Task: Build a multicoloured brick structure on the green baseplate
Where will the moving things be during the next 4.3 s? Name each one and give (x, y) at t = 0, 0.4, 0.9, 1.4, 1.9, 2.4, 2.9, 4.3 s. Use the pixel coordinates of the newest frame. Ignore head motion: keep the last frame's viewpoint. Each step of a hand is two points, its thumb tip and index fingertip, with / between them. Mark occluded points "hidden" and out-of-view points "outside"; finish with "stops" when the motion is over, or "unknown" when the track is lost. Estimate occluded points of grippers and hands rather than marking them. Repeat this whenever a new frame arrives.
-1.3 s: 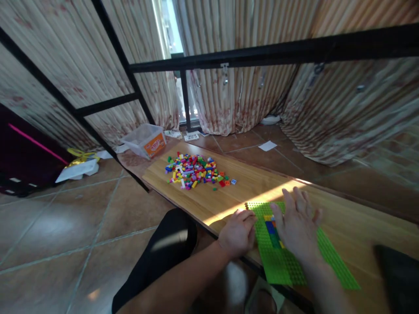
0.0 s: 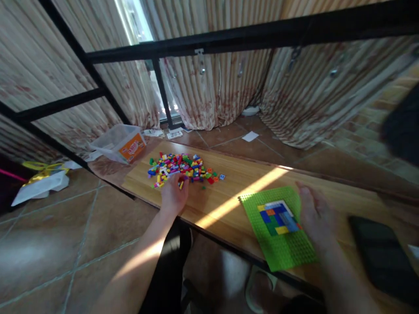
small purple brick: (181, 184) (267, 213) (269, 209) (269, 214) (276, 213) hidden hidden hidden
red brick: hidden hidden hidden (272, 218) (317, 196) (320, 195) (315, 195) (289, 209)
left hand: (188, 180)/(188, 178) (270, 215)/(270, 209) (277, 215)/(274, 208) (276, 218)/(274, 214) (276, 221)/(277, 218) (287, 212)/(282, 212) (283, 215)/(284, 207) (280, 220)/(279, 204)
right hand: (303, 189)/(294, 184) (312, 192)/(303, 194) (276, 215)/(271, 206) (275, 218)/(269, 212) (322, 196)/(319, 190) (325, 194)/(322, 191) (321, 194)/(319, 191) (294, 216)/(290, 206)

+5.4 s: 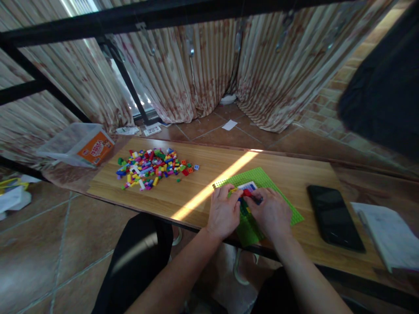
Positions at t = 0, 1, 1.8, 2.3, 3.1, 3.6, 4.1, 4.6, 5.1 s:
left hand: (238, 203)/(243, 193) (241, 203)/(248, 191) (258, 210)/(254, 206) (208, 201)/(212, 184) (167, 175)/(166, 174) (173, 176)/(175, 170) (171, 178)/(175, 176) (173, 165)/(175, 163) (177, 169)/(179, 167)
right hand: (246, 196)/(252, 198) (262, 189)/(261, 194) (260, 189)/(260, 192) (258, 187)/(259, 190) (251, 187)/(254, 191) (250, 188)/(253, 190) (250, 188)/(254, 189) (249, 188)/(251, 190) (247, 184)/(249, 187)

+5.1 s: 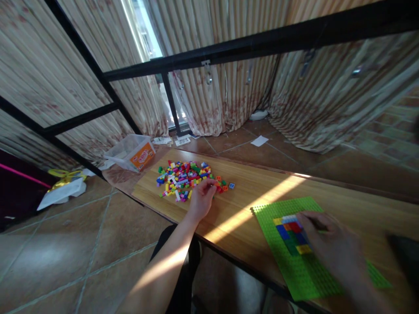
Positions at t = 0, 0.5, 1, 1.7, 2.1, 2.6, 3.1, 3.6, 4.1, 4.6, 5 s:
small orange brick: (214, 184) (270, 221) (279, 226) (324, 232) (306, 230) hidden hidden hidden hidden hidden hidden
left hand: (217, 186)/(218, 184) (272, 227)/(266, 222) (284, 232)/(275, 224) (247, 218)/(248, 217) (251, 221)/(253, 220) (251, 221)/(254, 221) (251, 222)/(254, 222) (252, 222)/(254, 222) (252, 222)/(254, 222) (252, 221)/(254, 220) (251, 223)/(254, 215)
right hand: (299, 216)/(299, 219) (273, 226)/(269, 222) (286, 233)/(280, 232) (334, 235)/(323, 233) (313, 230)/(309, 231) (309, 227)/(308, 231) (307, 227)/(307, 231) (311, 224)/(310, 227) (309, 227)/(308, 226) (312, 226)/(309, 227) (301, 224)/(293, 221)

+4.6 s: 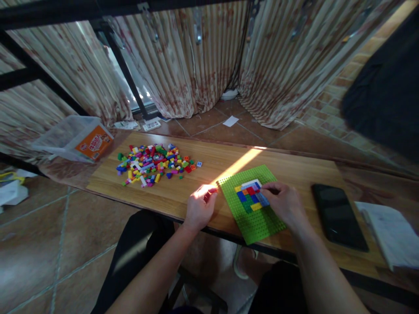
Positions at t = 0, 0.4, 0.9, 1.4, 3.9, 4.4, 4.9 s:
left hand: (215, 194)/(218, 193) (215, 195)/(218, 188) (220, 199)/(220, 190) (216, 198)/(219, 193) (219, 200)/(222, 197) (180, 181)/(183, 177) (179, 181)/(181, 179)
right hand: (262, 189)/(261, 190) (252, 187)/(247, 187) (223, 200)/(216, 196) (219, 202)/(215, 203) (256, 188)/(260, 188) (257, 189)/(260, 189) (267, 185)/(265, 188)

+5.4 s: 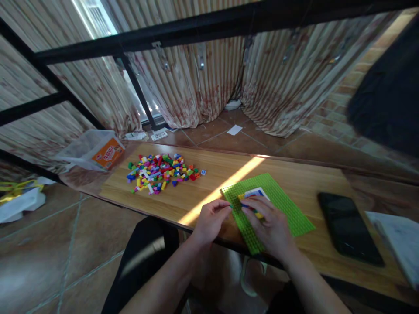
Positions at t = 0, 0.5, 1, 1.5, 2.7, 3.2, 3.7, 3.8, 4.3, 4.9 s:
left hand: (232, 208)/(233, 209) (244, 210)/(244, 216) (244, 207)/(241, 219) (239, 208)/(242, 219) (222, 206)/(223, 210) (222, 206)/(223, 209) (221, 206)/(223, 210) (221, 206)/(223, 210) (222, 206)/(225, 207) (264, 203)/(262, 190)
right hand: (247, 208)/(241, 203) (241, 214)/(234, 207) (243, 213)/(238, 212) (255, 211)/(250, 209) (265, 202)/(264, 200) (267, 202)/(265, 201) (270, 201)/(263, 202) (269, 202)/(263, 202) (267, 201)/(263, 202) (271, 201)/(267, 201)

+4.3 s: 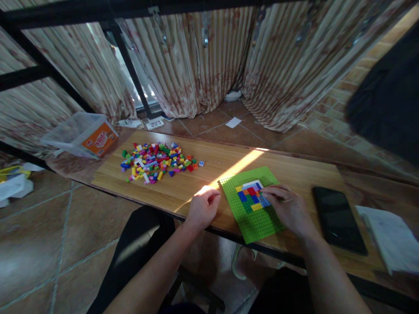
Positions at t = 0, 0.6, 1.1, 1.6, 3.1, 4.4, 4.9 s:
left hand: (219, 196)/(222, 197) (261, 194)/(259, 182) (260, 195)/(261, 182) (260, 196)/(261, 182) (260, 195)/(261, 195) (246, 184)/(247, 186) (214, 196)/(218, 198)
right hand: (264, 193)/(259, 194) (268, 193)/(264, 193) (265, 192)/(260, 192) (266, 193)/(260, 193) (265, 197)/(260, 191) (264, 195)/(261, 187) (263, 193)/(260, 184)

